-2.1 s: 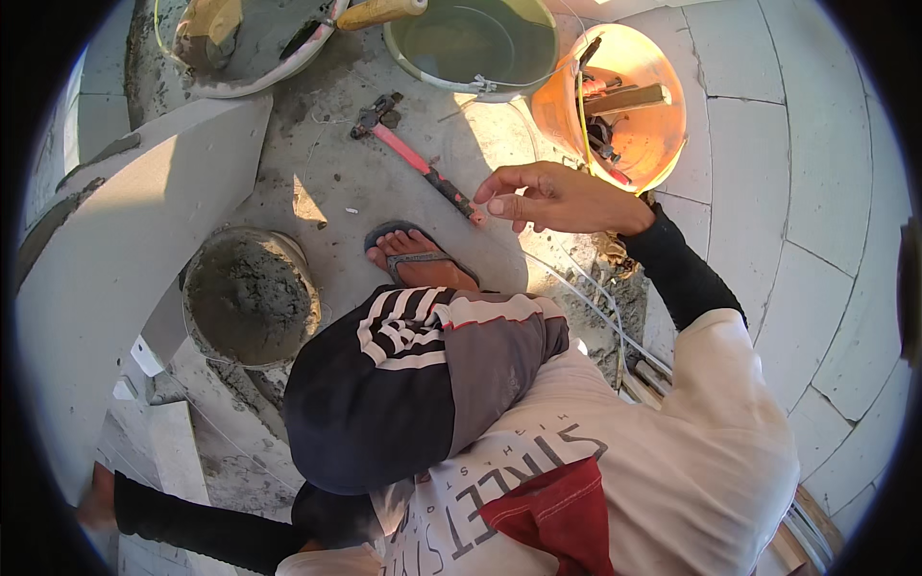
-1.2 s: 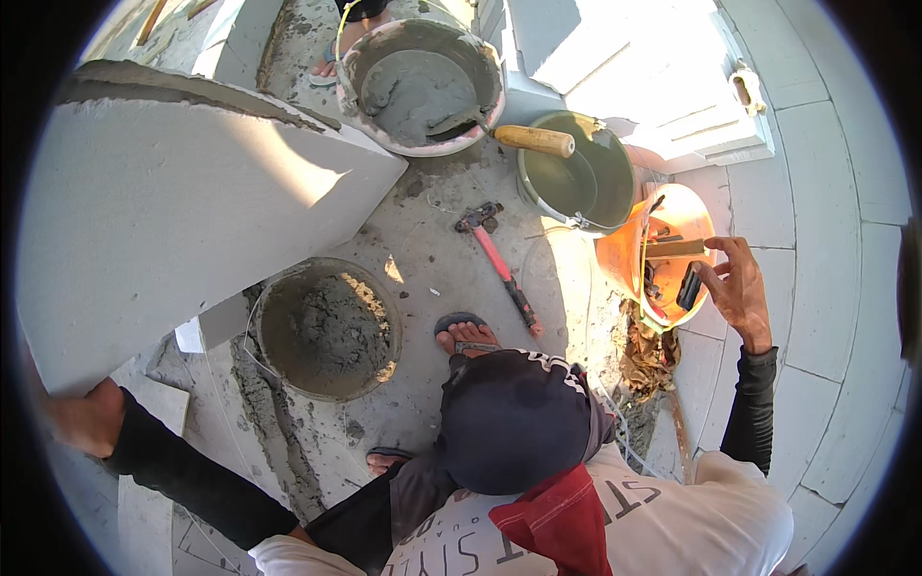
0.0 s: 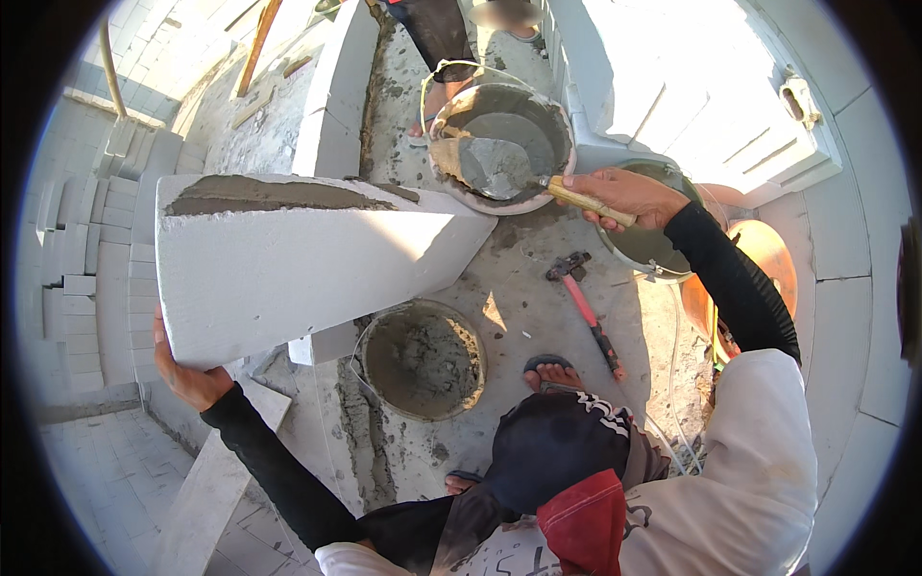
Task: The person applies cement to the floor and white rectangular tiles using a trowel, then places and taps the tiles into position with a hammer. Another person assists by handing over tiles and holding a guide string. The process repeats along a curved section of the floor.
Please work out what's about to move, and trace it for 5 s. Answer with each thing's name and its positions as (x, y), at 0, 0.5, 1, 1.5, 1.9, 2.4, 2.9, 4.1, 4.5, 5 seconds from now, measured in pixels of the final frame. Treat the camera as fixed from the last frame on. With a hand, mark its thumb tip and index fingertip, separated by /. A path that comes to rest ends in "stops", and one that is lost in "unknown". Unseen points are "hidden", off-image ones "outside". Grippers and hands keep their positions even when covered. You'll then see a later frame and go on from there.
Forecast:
large white rectangular block: (303, 259) (292, 284) (297, 282) (293, 272) (297, 270) (300, 264) (297, 279) (297, 276) (292, 259) (289, 252)
wooden-handled trowel: (536, 180) (462, 277) (393, 266) (308, 249) (504, 257) (535, 184) (515, 254) (520, 284) (539, 275) (533, 169)
left hand: (151, 338)/(159, 303) (149, 351)/(158, 327) (156, 349)/(165, 322) (155, 344)/(161, 310) (155, 347)/(162, 321) (157, 341)/(164, 314) (157, 352)/(165, 333) (157, 349)/(164, 332) (156, 333)/(160, 312) (163, 327)/(166, 302)
right hand: (564, 185)/(565, 210) (497, 323)/(496, 290) (448, 338)/(440, 294) (382, 318)/(366, 264) (536, 310)/(537, 275) (540, 191)/(560, 203) (526, 284)/(528, 260) (527, 332)/(530, 299) (553, 327)/(557, 296) (562, 149)/(552, 139)

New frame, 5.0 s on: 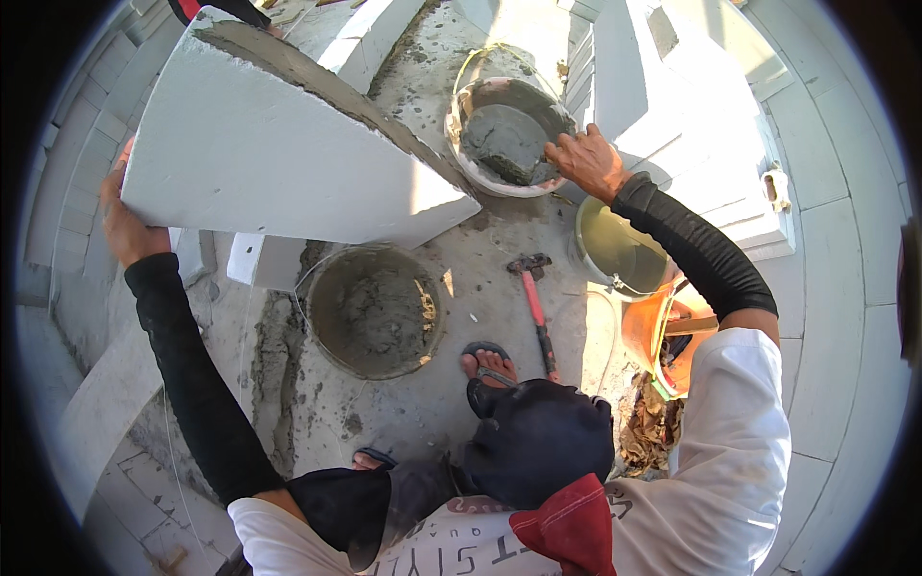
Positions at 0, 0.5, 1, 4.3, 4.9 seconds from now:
large white rectangular block: (281, 151) (277, 159) (285, 180) hidden (331, 196)
wooden-handled trowel: (536, 166) (548, 180) (418, 357) (285, 301) (426, 307)
left hand: (115, 177)/(129, 154) (111, 176)/(126, 150) (140, 131)/(161, 99) unknown
right hand: (568, 158)/(563, 146) (565, 217)/(566, 202) (446, 403)/(446, 380) (284, 331)/(299, 332) (466, 346)/(466, 320)

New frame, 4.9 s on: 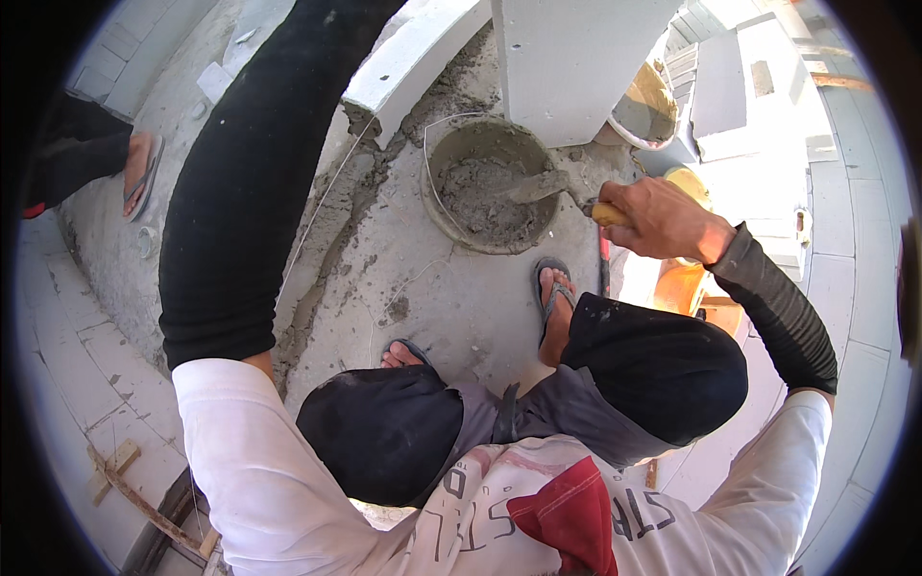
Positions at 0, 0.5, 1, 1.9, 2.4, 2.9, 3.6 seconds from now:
large white rectangular block: (576, 58) (636, 22) (612, 13) (694, 22) (138, 171) (237, 256) (283, 257)
left hand: outside outside (547, 124)/(525, 71) (822, 110)/outside unknown
right hand: (608, 234)/(609, 213) (514, 61)/(499, 34) (543, 56)/(540, 43) unknown

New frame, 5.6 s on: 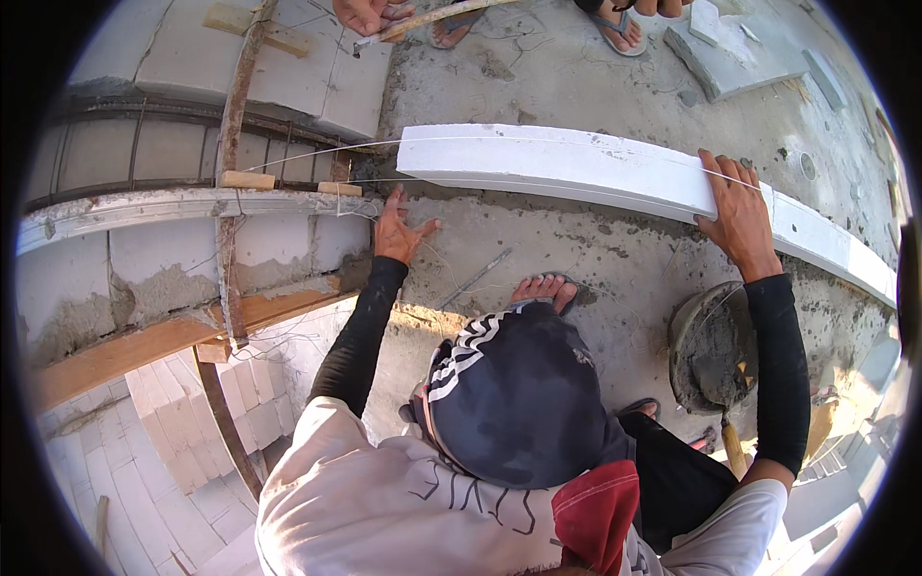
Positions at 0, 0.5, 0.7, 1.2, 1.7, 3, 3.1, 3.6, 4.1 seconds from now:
large white rectangular block: (583, 166) (589, 176) (598, 177) (582, 162) (593, 173) (605, 184) (592, 179) (589, 173) (608, 175)
red-handled hammer: (700, 442) (700, 442) (700, 442) (700, 442) hidden (752, 283) (724, 254) (596, 194) (534, 173)
left hand: (437, 225)/(403, 192) (452, 196)/(435, 170) (451, 196)/(436, 173) (435, 183)/(418, 156) (441, 192)/(424, 168) (467, 198)/(452, 174) (463, 199)/(449, 169) (478, 201)/(461, 154) (491, 202)/(472, 152)
right hand: (709, 214)/(705, 150) (706, 224)/(711, 159) (746, 309)/(772, 254) (600, 473)/(589, 464) (624, 538)/(619, 527) (756, 321)/(762, 323) (735, 303)/(742, 302) (622, 237)/(634, 225) (558, 208)/(580, 197)

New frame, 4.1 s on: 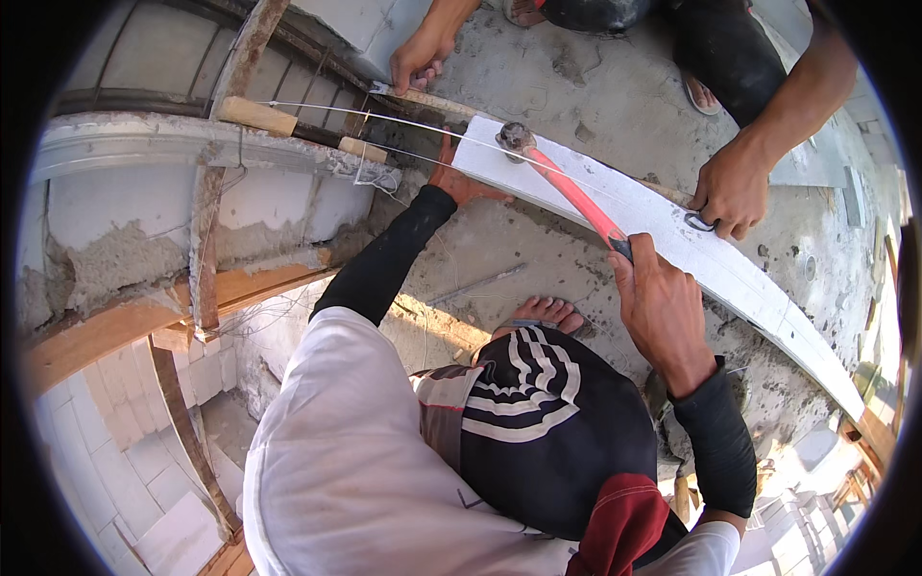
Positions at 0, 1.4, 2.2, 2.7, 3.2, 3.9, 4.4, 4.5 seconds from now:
wooden-handled trowel: (681, 487) (681, 487) (681, 487) (681, 487) (681, 487) (681, 487) (680, 453) (685, 472)
red-handled hammer: (576, 199) (772, 366) (723, 322) (748, 466) (608, 538) (664, 527) stops
left hand: (506, 203)/(501, 143) (468, 180)/(458, 140) (476, 164)/(491, 140) (492, 217)/(457, 182) (658, 313)/(639, 294) (454, 300)/(456, 295) (630, 332)/(614, 302) (657, 348)/(638, 318)
right hand: (616, 262)/(639, 258) (746, 399)/(748, 407) (717, 368)/(722, 365) (730, 496)/(729, 489) (573, 541)/(562, 537) (688, 499)/(689, 495) (666, 475)/(677, 474) (665, 495)/(677, 492)

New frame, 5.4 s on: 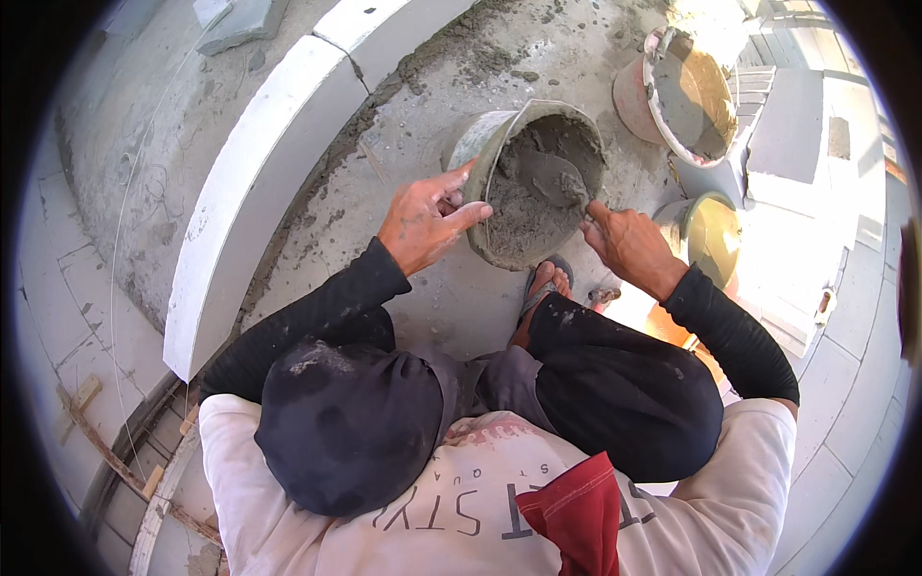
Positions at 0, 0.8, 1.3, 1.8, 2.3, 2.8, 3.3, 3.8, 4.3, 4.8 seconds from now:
wooden-handled trowel: (579, 202) (526, 209) (264, 363) (277, 352) (276, 318) (510, 129) (525, 140) (545, 226) (500, 223) (63, 287)
dark gray mortar bucket: (530, 184) (475, 170) (475, 170) (475, 170) (475, 170) (475, 170) (475, 170) (503, 174) (486, 172) (486, 172)
left hand: (488, 212)/(478, 169) (377, 274)/(379, 269) (278, 359)/(275, 362) (308, 388)/(307, 393) (306, 372)/(301, 362) (307, 339)/(291, 329) (425, 200)/(393, 180) (453, 208)/(425, 189) (366, 260)/(358, 252) (301, 300)/(308, 315)
right hand: (587, 230)/(599, 220) (579, 205)/(577, 216) (295, 363)/(279, 349) (292, 360)/(293, 343) (299, 330)/(301, 314) (551, 177)/(548, 145) (561, 155)/(567, 144) (564, 247)/(576, 235) (573, 229)/(576, 246) (71, 291)/(86, 260)

